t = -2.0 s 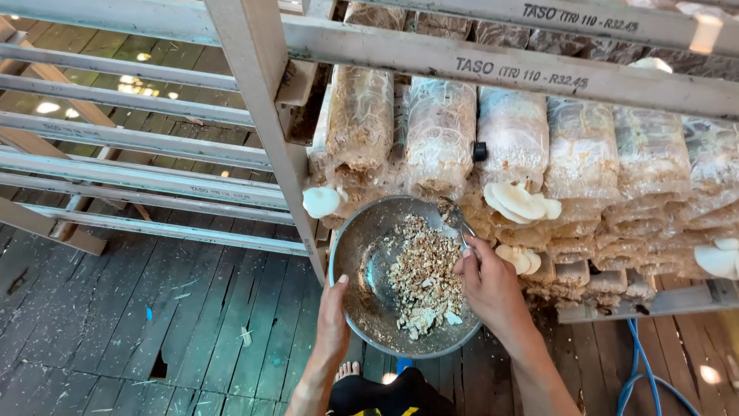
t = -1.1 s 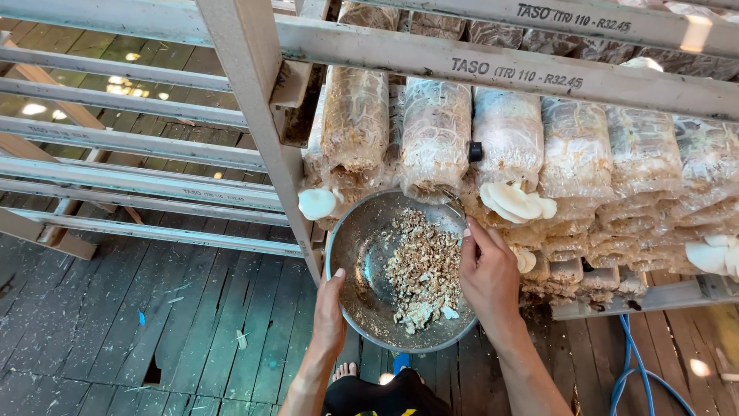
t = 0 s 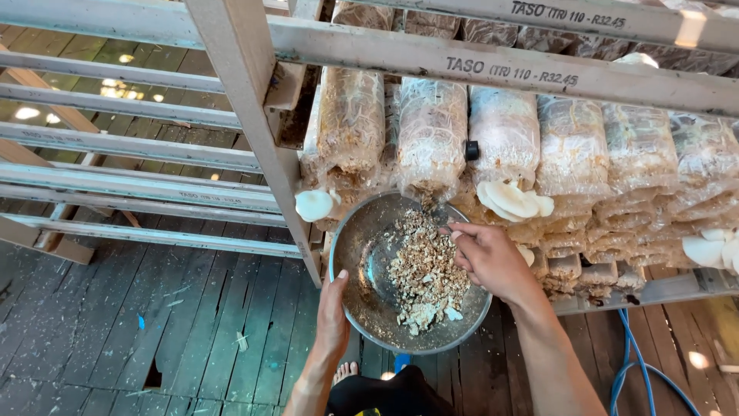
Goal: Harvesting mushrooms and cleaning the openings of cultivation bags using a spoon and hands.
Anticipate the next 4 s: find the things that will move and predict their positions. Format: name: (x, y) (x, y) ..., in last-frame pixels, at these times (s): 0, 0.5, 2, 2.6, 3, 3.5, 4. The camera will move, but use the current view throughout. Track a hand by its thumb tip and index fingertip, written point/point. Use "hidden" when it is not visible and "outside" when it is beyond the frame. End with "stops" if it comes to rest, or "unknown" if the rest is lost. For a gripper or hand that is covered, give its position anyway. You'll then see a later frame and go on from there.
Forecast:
metal spoon: (442, 224) (445, 220) (444, 222) (443, 225) (441, 222) (444, 222) (449, 243)
right hand: (459, 238)/(445, 224) (453, 234)/(445, 222) (452, 238)/(447, 226) (456, 240)/(447, 227) (455, 232)/(439, 222) (457, 233)/(439, 227) (444, 261)/(442, 255)

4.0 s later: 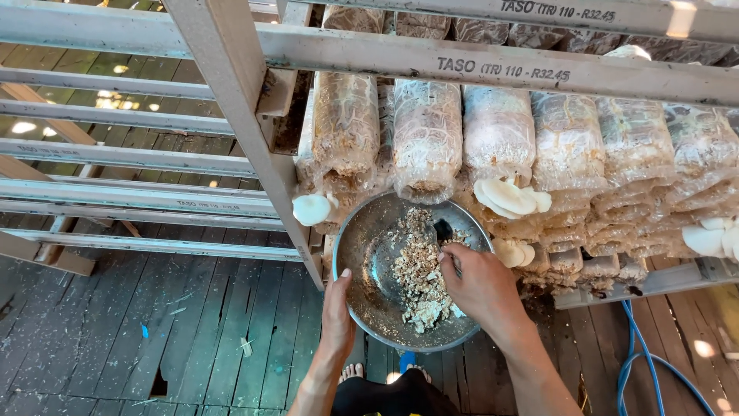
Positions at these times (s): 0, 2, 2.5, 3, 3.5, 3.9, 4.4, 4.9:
round metal bowl: (412, 270) hidden hidden (436, 277) (427, 281) stops
metal spoon: (447, 243) (473, 286) (473, 286) (473, 286) (440, 273) (448, 260) (461, 212) (446, 219)
black plastic ring: hidden (598, 109) (578, 111) stops
right hand: (442, 260)/(440, 255) (585, 129)/(584, 120) (573, 128)/(570, 113) (553, 212)/(541, 216) (449, 295)/(449, 279) (461, 279)/(450, 269) (472, 225)/(464, 214) (454, 230)/(446, 221)

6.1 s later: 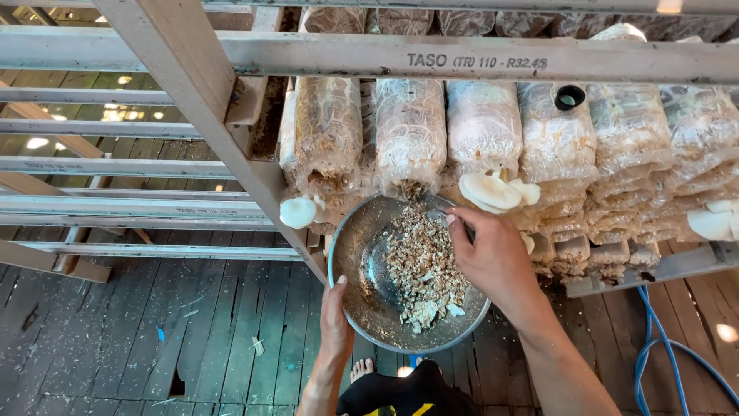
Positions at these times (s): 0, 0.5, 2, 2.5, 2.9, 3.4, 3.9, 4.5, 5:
round metal bowl: (410, 272) (406, 274) (396, 286) (403, 281) (406, 268) stops
metal spoon: (438, 211) (432, 232) (420, 229) (421, 229) (419, 220) (429, 223) (417, 221) (423, 217) (418, 221)
left hand: (341, 279)/(348, 255) (355, 271)/(344, 249) (335, 289)/(336, 255) (347, 282)/(340, 256) (342, 274)/(345, 260) stops
right hand: (449, 226)/(443, 217) (440, 249)/(431, 242) (438, 238)/(426, 234) (433, 242)/(419, 238) (435, 233)/(419, 234) (440, 238)/(419, 235) (427, 233)/(414, 233) (436, 232)/(417, 234) (435, 232)/(417, 237)

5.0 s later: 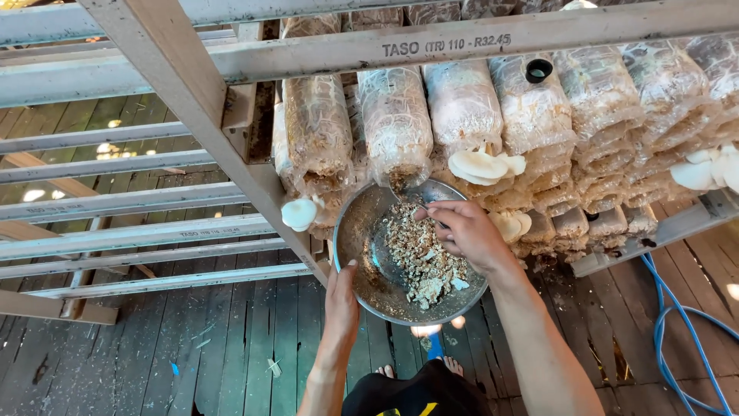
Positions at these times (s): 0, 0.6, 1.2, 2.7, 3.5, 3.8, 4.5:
left hand: (351, 263)/(357, 245) (350, 265)/(354, 241) (352, 263)/(354, 237) (352, 260)/(341, 242) (348, 258)/(354, 242) (347, 258)/(352, 241) (348, 258)/(357, 245)
right hand: (432, 211)/(415, 220) (428, 208)/(413, 214) (434, 213)/(418, 219) (439, 208)/(429, 199) (443, 218)/(433, 205) (439, 212)/(430, 200) (435, 204)/(424, 191)

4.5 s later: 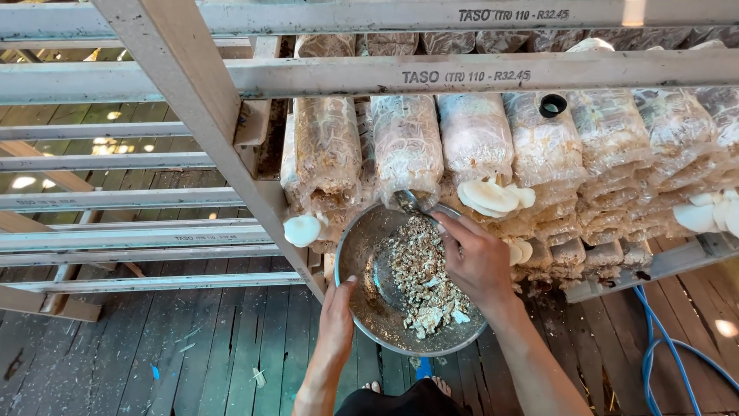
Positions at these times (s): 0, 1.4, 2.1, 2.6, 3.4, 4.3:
metal spoon: (424, 214) (431, 220) (421, 218) (412, 232) (422, 222) (415, 224)
left hand: (349, 279)/(358, 264) (350, 278)/(356, 256) (349, 277)/(359, 265) (348, 274)/(360, 264) (338, 266)/(346, 247) (339, 264)/(337, 252)
right hand: (441, 230)/(431, 215) (442, 237)/(439, 222) (405, 246)/(404, 239) (401, 257)/(395, 254) (412, 248)/(404, 250) (410, 257)/(400, 258)

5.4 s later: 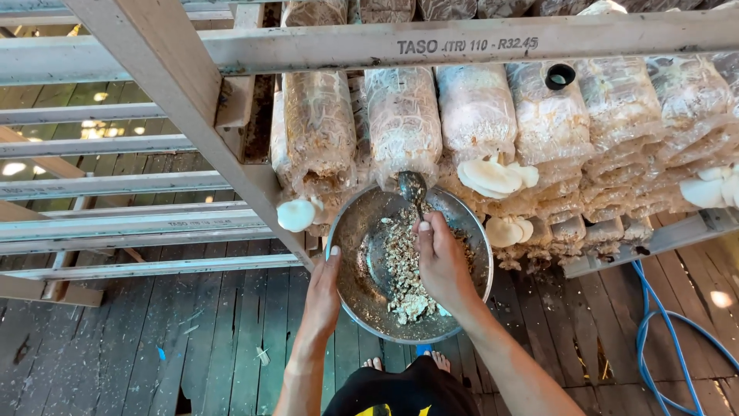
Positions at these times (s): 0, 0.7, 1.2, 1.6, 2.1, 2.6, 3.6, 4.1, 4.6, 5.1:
metal spoon: (417, 203) (418, 211) (422, 206) (418, 214) (427, 206) (423, 207) (425, 204) (416, 202) (420, 197) (435, 199)
right hand: (425, 228)/(410, 232) (429, 241)/(412, 245) (428, 231)/(415, 241) (430, 240)/(414, 248) (437, 232)/(423, 240) (438, 227)/(437, 233) (438, 221)/(437, 217) (431, 215)/(429, 215) (434, 210)/(429, 212) (452, 220)/(450, 218)

